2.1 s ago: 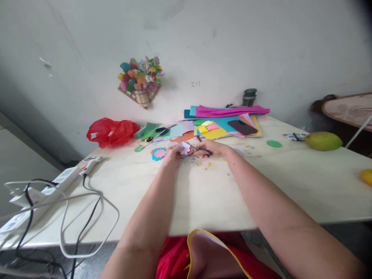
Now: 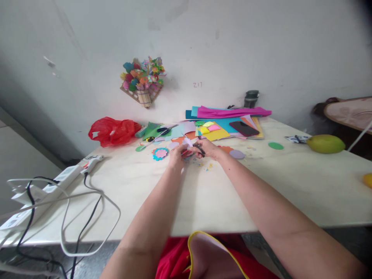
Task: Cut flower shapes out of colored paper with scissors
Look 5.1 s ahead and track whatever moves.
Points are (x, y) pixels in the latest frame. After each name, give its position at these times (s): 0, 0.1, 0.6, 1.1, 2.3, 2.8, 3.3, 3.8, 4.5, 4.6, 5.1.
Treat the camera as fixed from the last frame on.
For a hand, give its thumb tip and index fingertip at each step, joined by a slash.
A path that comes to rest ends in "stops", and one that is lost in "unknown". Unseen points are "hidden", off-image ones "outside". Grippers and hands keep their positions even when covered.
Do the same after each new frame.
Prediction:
black-handled scissors: (196, 146) (196, 146) (197, 146) (197, 146) (201, 139) (200, 146) (199, 154) stops
right hand: (186, 151)/(193, 151) (186, 151)/(193, 151) (186, 151)/(193, 151) (186, 152)/(193, 151) (192, 143)/(196, 142) (199, 154)/(202, 151) (196, 146)/(195, 148) (194, 146)/(194, 146) (193, 148)/(188, 145) (194, 148)/(189, 146) (196, 146)/(190, 144)

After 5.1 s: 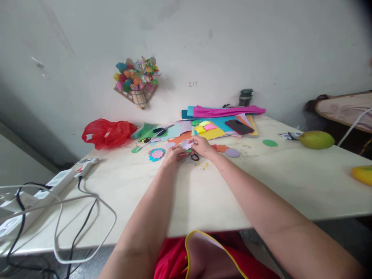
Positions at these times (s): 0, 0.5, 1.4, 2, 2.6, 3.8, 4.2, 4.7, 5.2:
black-handled scissors: (194, 154) (194, 154) (194, 154) (194, 150) (196, 141) (194, 140) (193, 141) (193, 145) (192, 146)
green paper flower: (188, 151) (188, 150) (185, 143) (183, 143) (184, 143) (184, 143) (181, 143) (178, 142) (177, 142)
left hand: (186, 150)/(183, 149) (188, 146)/(186, 149) (185, 144)/(183, 147) (183, 143)/(180, 145) (185, 143)/(182, 146) (188, 146)/(186, 146) (186, 144)/(185, 145) (182, 142)/(180, 144) (182, 141)/(180, 142)
right hand: (192, 146)/(186, 144) (191, 145)/(187, 143) (200, 148)/(199, 145) (197, 153)/(194, 147) (188, 142)/(191, 142) (191, 146)/(188, 139) (187, 148)/(187, 141) (184, 144)/(190, 151) (182, 147)/(189, 153)

